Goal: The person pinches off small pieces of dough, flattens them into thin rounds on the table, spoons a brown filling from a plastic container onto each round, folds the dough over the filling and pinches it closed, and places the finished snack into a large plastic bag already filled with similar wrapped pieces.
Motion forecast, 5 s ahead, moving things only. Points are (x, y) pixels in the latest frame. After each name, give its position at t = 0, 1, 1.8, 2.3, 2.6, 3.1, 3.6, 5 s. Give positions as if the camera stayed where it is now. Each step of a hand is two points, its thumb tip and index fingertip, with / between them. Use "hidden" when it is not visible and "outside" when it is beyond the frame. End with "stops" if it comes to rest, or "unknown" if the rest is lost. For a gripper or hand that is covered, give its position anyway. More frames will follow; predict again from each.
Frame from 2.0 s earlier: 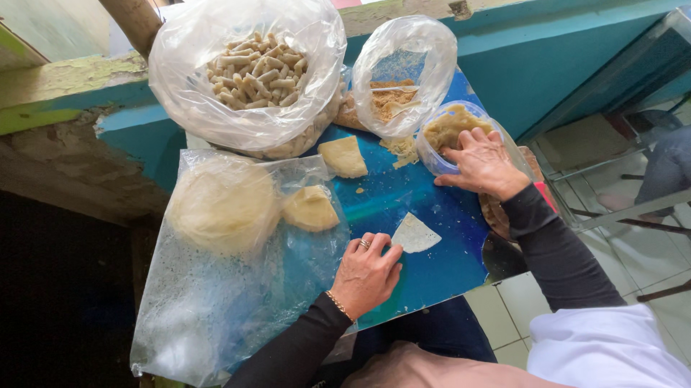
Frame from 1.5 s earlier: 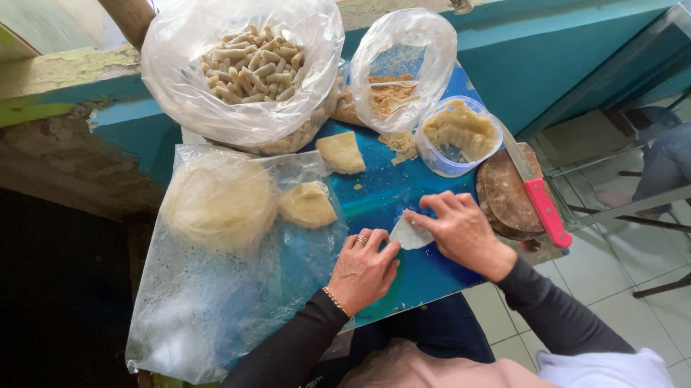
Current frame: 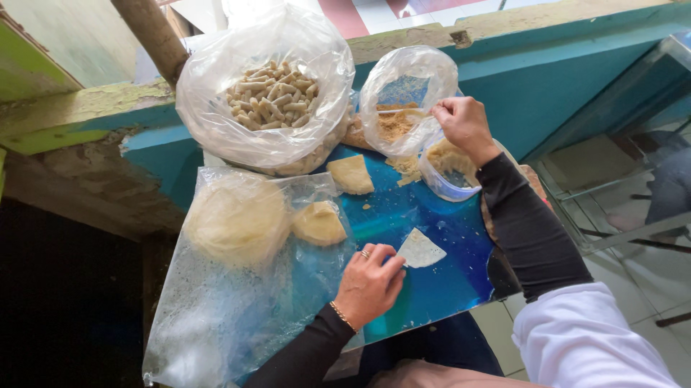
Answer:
small white plastic spoon: (417, 112) (426, 137) (441, 243) (438, 240) (437, 236) (401, 115) (391, 137) (391, 137)
left hand: (401, 274)/(400, 264) (396, 265)/(398, 255) (424, 272)/(434, 246) (420, 271)/(428, 245) (416, 268)/(420, 245) (405, 274)/(403, 249) (397, 265)/(392, 263) (419, 262)/(419, 260)
right hand: (432, 108)/(433, 112) (451, 131)/(445, 135) (462, 237)/(457, 233) (461, 234)/(457, 231) (464, 223)/(459, 221) (410, 108)/(415, 112) (439, 263)/(447, 252) (431, 269)/(430, 261)

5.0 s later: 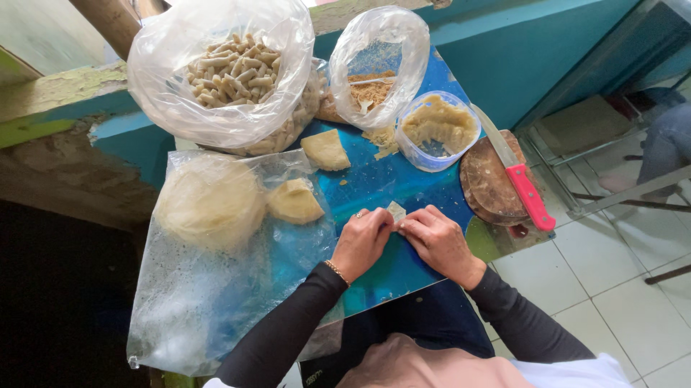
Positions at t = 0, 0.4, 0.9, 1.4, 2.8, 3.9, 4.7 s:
ragged-edged triangular dough wrapper: hidden hidden hidden hidden hidden (323, 132) (394, 216)
left hand: (390, 228)/(390, 226) (388, 220)/(385, 215) (388, 218)/(386, 216) (387, 215)/(384, 213) (348, 203)/(358, 198) (326, 187)/(320, 158) (374, 238)/(374, 233)
right hand: (402, 233)/(401, 226) (399, 221)/(399, 216) (394, 217)/(395, 212) (393, 210)/(396, 205) (242, 20)/outside (330, 118)/(329, 118) (413, 218)/(407, 197)

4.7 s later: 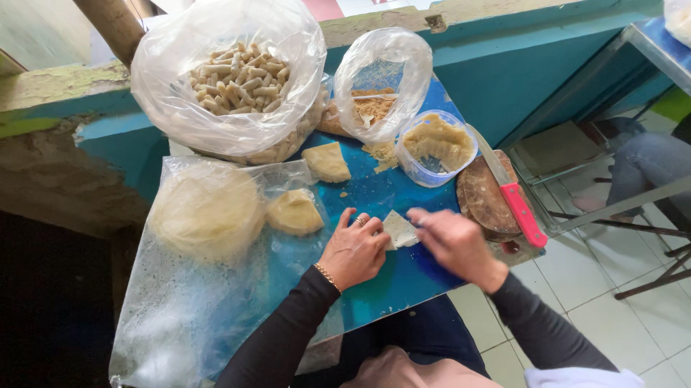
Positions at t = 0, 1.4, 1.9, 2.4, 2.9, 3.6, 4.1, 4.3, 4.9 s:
small white plastic spoon: (367, 120) (367, 120) (367, 120) (367, 120) (367, 120) (386, 118) (401, 116) (402, 181) (412, 226)
left hand: (381, 252)/(381, 247) (376, 255)/(379, 250) (376, 256)/(378, 249) (373, 252)/(375, 246) (372, 253)/(375, 249) (372, 253)/(375, 249) (369, 233)/(373, 228) (363, 220)/(367, 211) (389, 250)/(403, 233)
right hand: (421, 233)/(417, 212) (429, 212)/(404, 203) (408, 125)/(401, 115) (355, 84)/(358, 83) (387, 130)/(377, 136) (382, 109)/(386, 114) (420, 114)/(414, 123) (433, 179)/(429, 188) (437, 225)/(439, 223)

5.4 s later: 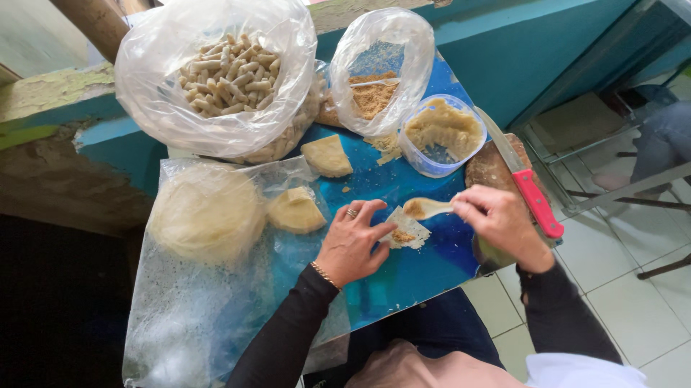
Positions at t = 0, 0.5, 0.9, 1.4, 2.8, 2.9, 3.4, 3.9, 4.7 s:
ragged-edged triangular dough wrapper: (405, 231) (405, 231) (405, 231) (400, 229) (400, 220) (401, 222) (399, 221) (400, 218) (390, 211)
small white plastic spoon: (428, 207) (389, 147) (364, 110) stops
left hand: (384, 245)/(391, 230) (371, 241)/(372, 231) (373, 238)/(367, 236) (389, 239)/(384, 234) (396, 229)/(393, 221) (395, 229)/(390, 220) (396, 235)/(393, 232) (396, 237)/(396, 228) (377, 208)/(380, 197)
right hand: (455, 204)/(454, 202) (380, 95)/(385, 103) (413, 215)/(419, 213) (411, 243)/(417, 231) (406, 231)/(407, 225) (411, 233)/(410, 225) (405, 226)/(408, 221) (405, 226)/(405, 222) (393, 239)/(395, 207)

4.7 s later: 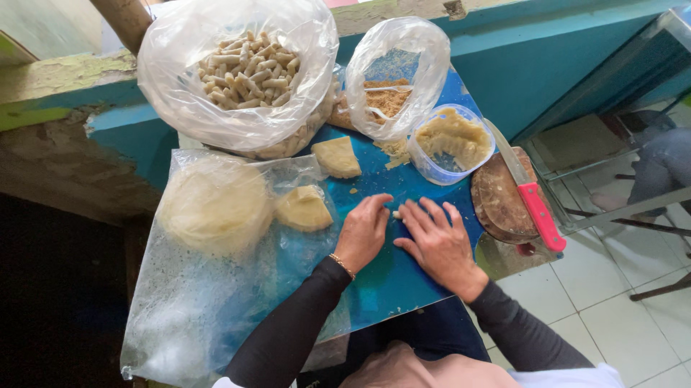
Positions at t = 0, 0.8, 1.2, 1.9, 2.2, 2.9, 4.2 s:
thin triangular dough wrapper: hidden hidden hidden (379, 156) (394, 230) (401, 233) (401, 233)
left hand: (385, 210)/(389, 200) (369, 218)/(378, 215) (370, 221)/(377, 219) (342, 202)/(342, 177) (375, 235)/(380, 229) (381, 250)/(382, 246) (379, 253)/(380, 250)
right hand: (400, 242)/(404, 210) (295, 20)/outside (327, 168)/(330, 158) (390, 154)/(385, 149) (413, 257)/(398, 246) (420, 184)/(432, 171) (451, 190)/(448, 181)

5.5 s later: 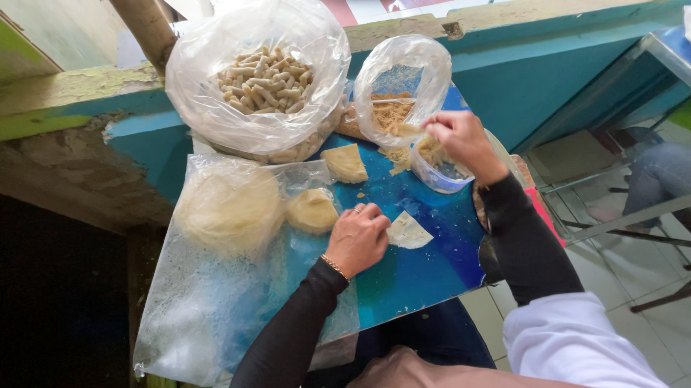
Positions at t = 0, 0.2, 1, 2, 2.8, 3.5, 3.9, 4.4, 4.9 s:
small white plastic spoon: (409, 129) (416, 205) (422, 225) (412, 122) (386, 113) stops
left hand: (384, 232)/(385, 230) (383, 228)/(387, 220) (394, 246)/(405, 237) (385, 243)/(394, 228) (386, 235)/(379, 231) (402, 246)/(404, 234) (403, 237)/(400, 230) (401, 220)/(405, 212) (402, 226)/(401, 224)
right hand: (430, 127)/(425, 126) (437, 196)/(432, 194) (446, 227)/(433, 215) (440, 118)/(435, 112) (427, 239)/(432, 235) (416, 251)/(420, 233) (411, 237)/(413, 231) (419, 231)/(418, 224) (416, 222)/(417, 215)

